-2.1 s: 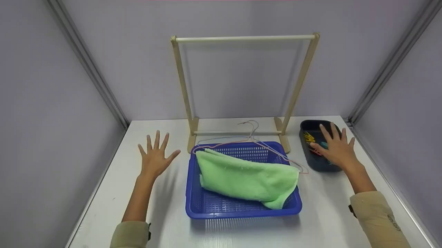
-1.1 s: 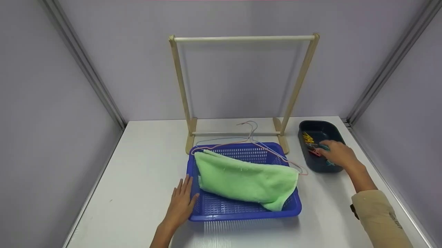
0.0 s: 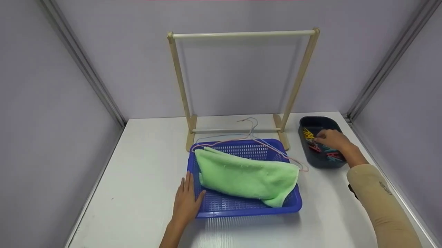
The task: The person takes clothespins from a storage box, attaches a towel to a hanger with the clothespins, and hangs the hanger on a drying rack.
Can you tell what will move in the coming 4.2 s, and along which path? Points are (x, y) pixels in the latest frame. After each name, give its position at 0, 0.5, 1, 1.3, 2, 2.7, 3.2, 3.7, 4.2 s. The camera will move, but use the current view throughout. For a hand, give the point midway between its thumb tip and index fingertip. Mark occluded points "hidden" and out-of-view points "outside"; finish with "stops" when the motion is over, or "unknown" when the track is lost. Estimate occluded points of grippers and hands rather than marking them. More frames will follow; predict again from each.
right hand: (315, 138) (322, 144) (325, 148) (325, 149) (326, 152) (322, 156) (320, 162) (325, 162) (327, 161)

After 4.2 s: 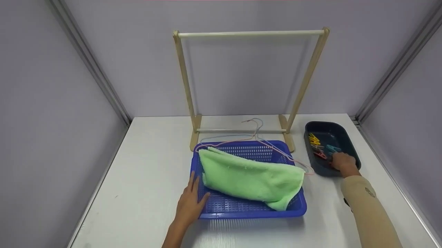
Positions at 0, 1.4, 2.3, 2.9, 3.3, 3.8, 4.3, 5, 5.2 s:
red clothespin: hidden hidden (337, 162) (341, 154) (343, 152) (345, 154) (344, 152) (341, 149) (341, 149)

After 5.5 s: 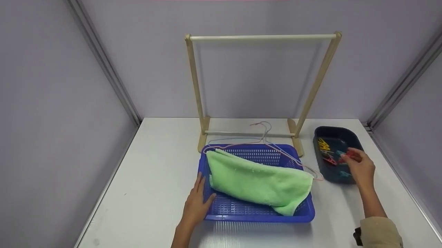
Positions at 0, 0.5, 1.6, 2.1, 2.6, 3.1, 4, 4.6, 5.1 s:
red clothespin: (352, 155) (349, 154) (345, 148) (345, 150) stops
left hand: (209, 185) (208, 186) (202, 150) (203, 149) (206, 148) (206, 149) (204, 150) (202, 151) (209, 157)
right hand: (346, 151) (344, 150) (340, 145) (337, 147) stops

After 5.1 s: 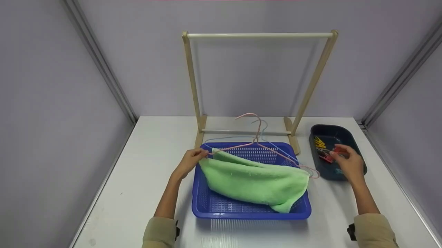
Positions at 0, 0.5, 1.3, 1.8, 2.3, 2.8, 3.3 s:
pink wire hanger: (256, 143) (253, 143) (245, 140) (247, 142) (252, 141) (257, 138) (257, 137)
left hand: (207, 155) (203, 158) (197, 158) (195, 158) (194, 156) (193, 152) (191, 152)

